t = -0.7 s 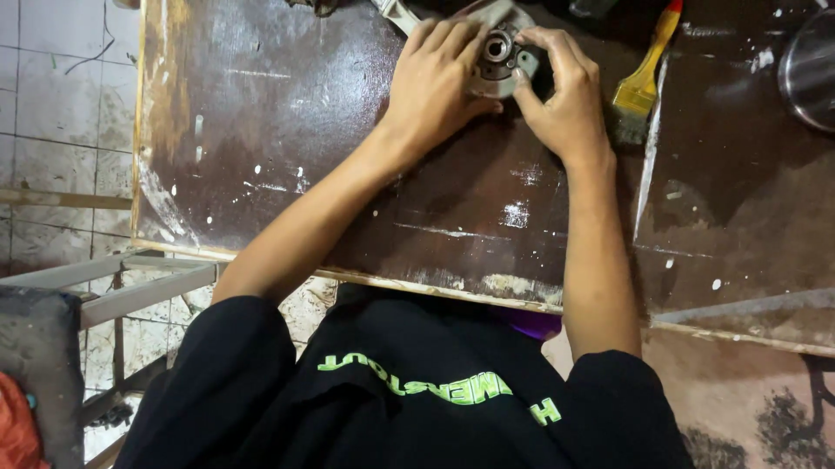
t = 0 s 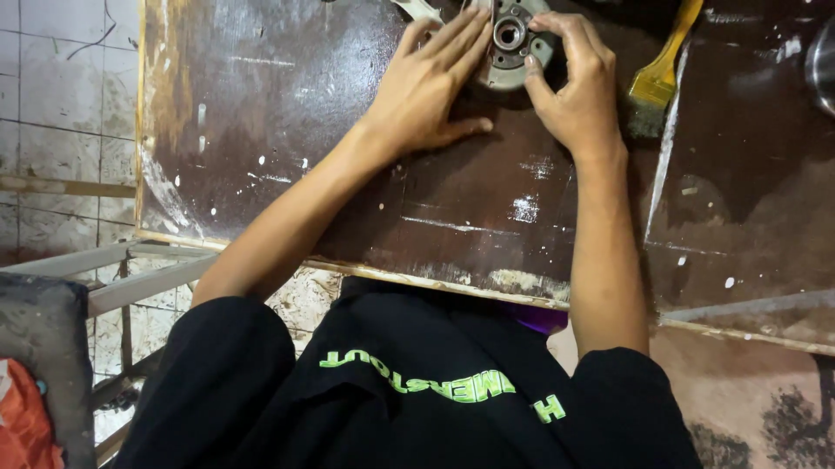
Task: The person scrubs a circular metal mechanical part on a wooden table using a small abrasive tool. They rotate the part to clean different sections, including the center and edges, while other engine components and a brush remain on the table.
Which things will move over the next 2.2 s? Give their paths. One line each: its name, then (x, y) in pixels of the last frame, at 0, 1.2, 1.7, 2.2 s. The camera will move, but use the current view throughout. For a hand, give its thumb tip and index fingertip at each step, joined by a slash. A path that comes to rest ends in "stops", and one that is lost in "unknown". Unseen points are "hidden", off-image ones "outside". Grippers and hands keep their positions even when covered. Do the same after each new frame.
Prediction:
left hand: (484, 131)/(486, 21) (485, 144)/(482, 22) (465, 82)/(477, 45) unknown
right hand: (533, 61)/(541, 27) (505, 92)/(534, 31) (506, 94)/(535, 32) (561, 32)/(568, 8)

